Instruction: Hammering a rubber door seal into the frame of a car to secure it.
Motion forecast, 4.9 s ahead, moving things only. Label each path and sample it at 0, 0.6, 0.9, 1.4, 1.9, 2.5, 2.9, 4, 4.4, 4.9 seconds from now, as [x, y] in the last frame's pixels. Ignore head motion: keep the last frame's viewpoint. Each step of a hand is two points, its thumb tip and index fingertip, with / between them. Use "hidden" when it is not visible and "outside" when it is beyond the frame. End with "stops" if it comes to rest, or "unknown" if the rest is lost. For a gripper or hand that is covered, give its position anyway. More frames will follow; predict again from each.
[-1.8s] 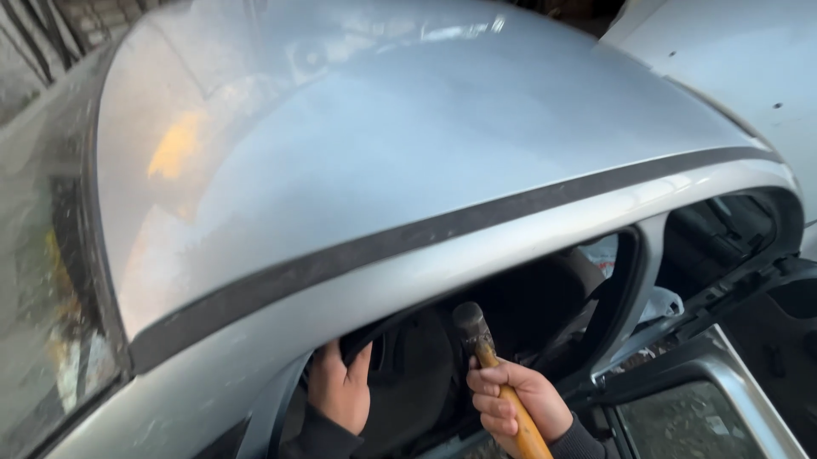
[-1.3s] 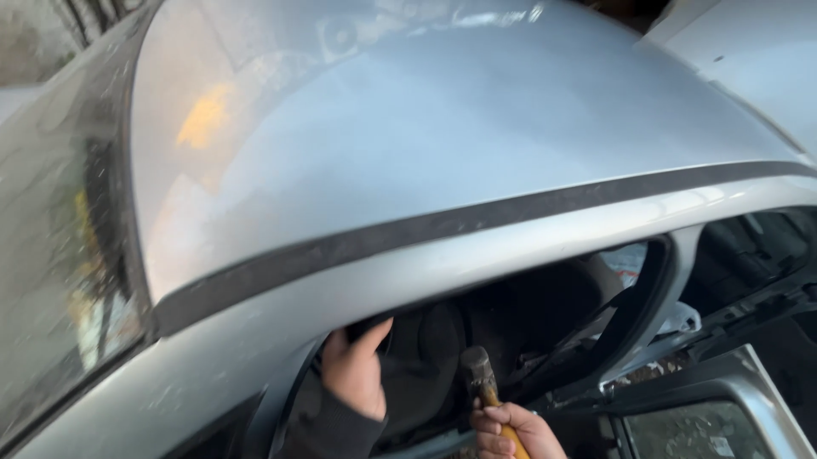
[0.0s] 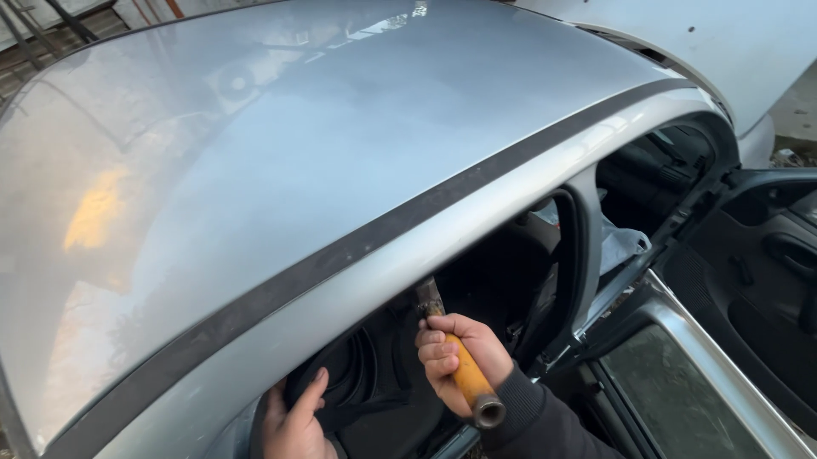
hammer with yellow handle: [452, 344] [480, 325] [499, 312] [540, 259] [505, 312] [430, 374] [438, 375] [420, 387] [450, 397] [465, 402]
black rubber door seal: [319, 358] [309, 372] [304, 366] [303, 359] [312, 356] [334, 361] [337, 358] [302, 399] [293, 397] [294, 398]
left hand: [322, 373]/[296, 358] [312, 381]/[295, 379] [298, 387]/[280, 377] [299, 382]/[278, 378] [328, 386]/[302, 352] [334, 382]/[316, 351] [360, 401]/[334, 371] [302, 436]/[302, 432] [288, 420]/[292, 414] [296, 426]/[297, 421]
right hand: [434, 318]/[437, 328] [462, 297]/[474, 312] [487, 279]/[488, 286] [528, 252]/[521, 259] [495, 301]/[494, 306] [411, 345]/[405, 351] [423, 356]/[411, 359] [411, 384]/[396, 382] [453, 406]/[437, 397] [472, 420]/[458, 409]

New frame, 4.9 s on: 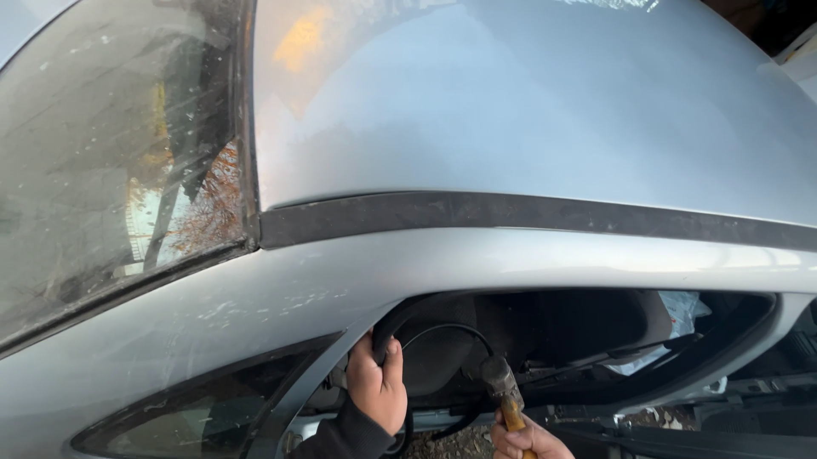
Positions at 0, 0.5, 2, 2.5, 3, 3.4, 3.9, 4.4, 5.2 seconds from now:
hammer with yellow handle: [513, 416] [498, 425] [484, 367] [538, 379] [572, 383] [512, 383] [493, 383] [514, 378] [534, 386]
black rubber door seal: [398, 312] [399, 317] [394, 318] [386, 321] [380, 322] [377, 322] [387, 318] [391, 313] [383, 311]
left hand: [392, 338]/[388, 333] [393, 348]/[396, 343] [380, 352]/[383, 338] [376, 349]/[387, 350] [369, 359]/[381, 356] [369, 350]/[377, 351] [376, 353]/[375, 339] [376, 343]/[384, 339] [371, 341]/[381, 339]
right hand: [514, 436]/[499, 416] [497, 442]/[482, 426] [477, 366]/[476, 376] [523, 355]/[519, 353] [560, 358]/[552, 353] [501, 361]/[512, 381] [489, 378]/[488, 392] [505, 350]/[498, 349] [523, 353]/[524, 359]

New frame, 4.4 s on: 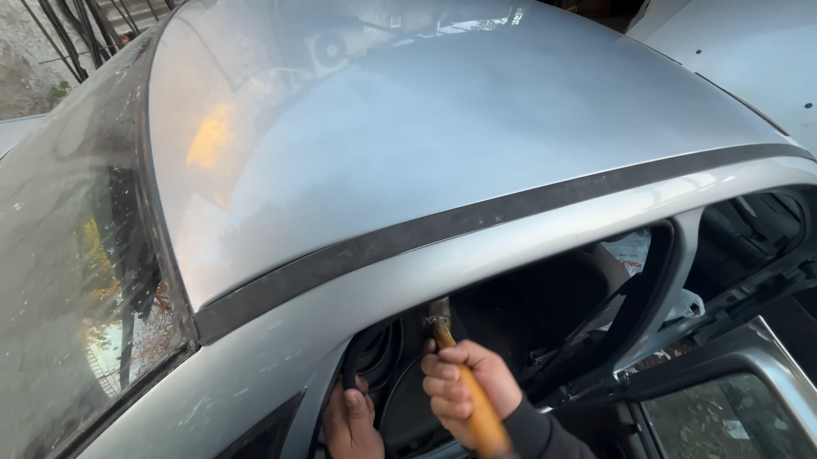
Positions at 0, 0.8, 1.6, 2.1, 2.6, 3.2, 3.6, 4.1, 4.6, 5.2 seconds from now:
hammer with yellow handle: [461, 370] [481, 370] [440, 380] [427, 392] [420, 388] [415, 392] [422, 391] [450, 373] [439, 374] [431, 383]
black rubber door seal: [354, 351] [346, 352] [360, 344] [364, 348] [365, 336] [357, 350] [356, 347] [348, 343] [347, 338] [346, 348]
left hand: [346, 384]/[357, 378] [340, 384]/[353, 378] [361, 381]/[361, 365] [377, 386]/[356, 364] [369, 368]/[375, 361] [366, 382]/[348, 361] [362, 379]/[348, 355] [357, 378]/[345, 359] [355, 382]/[340, 363] [354, 382]/[339, 365]
right hand: [446, 348]/[440, 349] [465, 344]/[465, 349] [419, 364]/[429, 378] [414, 371]/[413, 378] [405, 378]/[406, 386] [405, 380]/[404, 387] [413, 381]/[414, 390] [436, 357]/[440, 362] [427, 362]/[431, 367] [419, 367]/[422, 375]

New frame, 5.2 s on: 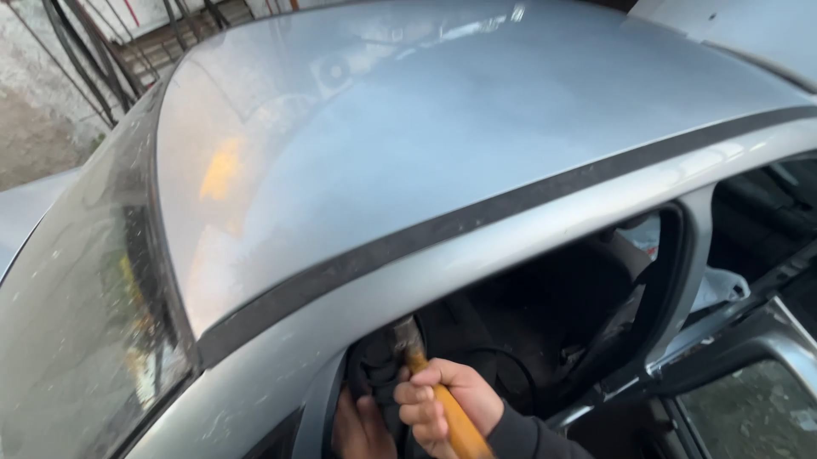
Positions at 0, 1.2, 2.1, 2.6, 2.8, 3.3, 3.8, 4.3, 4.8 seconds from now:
hammer with yellow handle: [433, 385] [504, 346] [499, 431] [482, 446] [495, 448] [458, 429] [439, 419] [410, 402] [436, 399]
black rubber door seal: [357, 357] [346, 349] [358, 393] [345, 398] [360, 395] [366, 384] [368, 380] [358, 373] [366, 366]
left hand: [367, 390]/[353, 374] [362, 386]/[358, 375] outside outside outside [346, 457]/[369, 446] [362, 437]/[370, 422] [386, 450]/[399, 437] [381, 444]/[391, 434]
right hand: [420, 370]/[422, 378] [493, 341]/[484, 333] [487, 432]/[493, 437] [477, 456]/[477, 453] outside/[483, 448] [461, 449]/[445, 428] [442, 433]/[427, 421] [402, 394]/[392, 396] [418, 388]/[424, 395]

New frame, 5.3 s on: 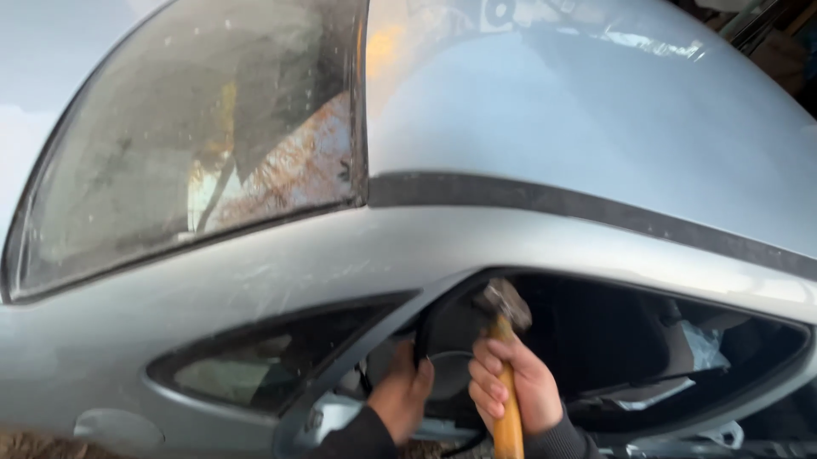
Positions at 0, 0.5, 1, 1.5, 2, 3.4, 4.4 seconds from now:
hammer with yellow handle: [504, 357] [508, 367] [509, 378] [528, 371] [512, 364] [488, 367] [520, 359]
black rubber door seal: [434, 307] [439, 307] [444, 298] [457, 295] [453, 295] [424, 308] [428, 296]
left hand: [428, 358]/[424, 353] [444, 351]/[437, 351] [448, 333]/[433, 322] [477, 345]/[465, 326] [463, 336]/[445, 315] [424, 356]/[422, 371] [423, 360]/[417, 364]
right hand: [500, 343]/[504, 368] [503, 343]/[502, 352] [502, 354]/[504, 366] [518, 342]/[524, 362] [500, 340]/[503, 352] [475, 343]/[482, 362] [505, 330]/[515, 348]

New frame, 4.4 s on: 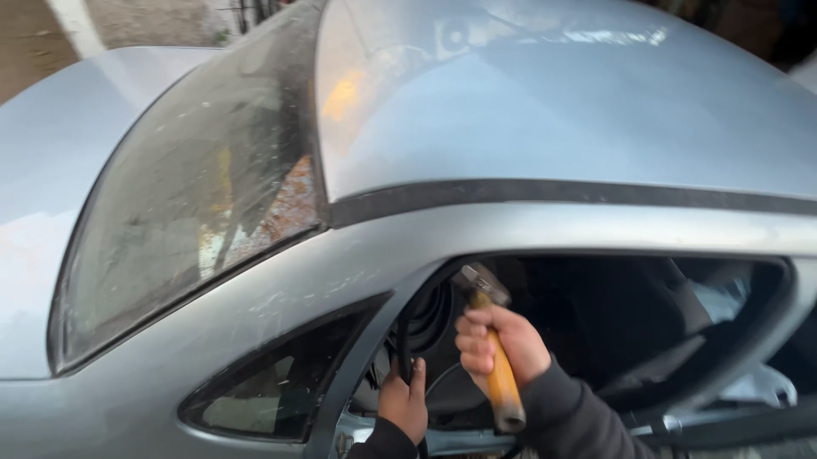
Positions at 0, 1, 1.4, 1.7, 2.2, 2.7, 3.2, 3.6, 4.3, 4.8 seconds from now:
hammer with yellow handle: [492, 338] [502, 356] [503, 407] [493, 423] [449, 373] [442, 363] [438, 366] [443, 357] [423, 384] [422, 385]
black rubber door seal: [412, 303] [416, 315] [407, 325] [394, 337] [383, 337] [386, 332] [391, 336] [393, 332] stops
left hand: [418, 364]/[416, 369] [419, 370]/[418, 368] [390, 406]/[378, 388] [374, 388]/[358, 377] [369, 381]/[360, 388] [366, 379]/[357, 388] [373, 388]/[361, 405] [375, 387]/[363, 398] [385, 366]/[374, 384] [385, 365]/[373, 386]
right hand: [474, 315]/[486, 329] [494, 335]/[485, 336] [494, 406]/[488, 399] [488, 426]/[480, 422] [440, 361]/[434, 365] [431, 346]/[434, 359] [423, 345]/[423, 351] [433, 339]/[436, 345] [407, 367]/[414, 375] [405, 372]/[411, 379]

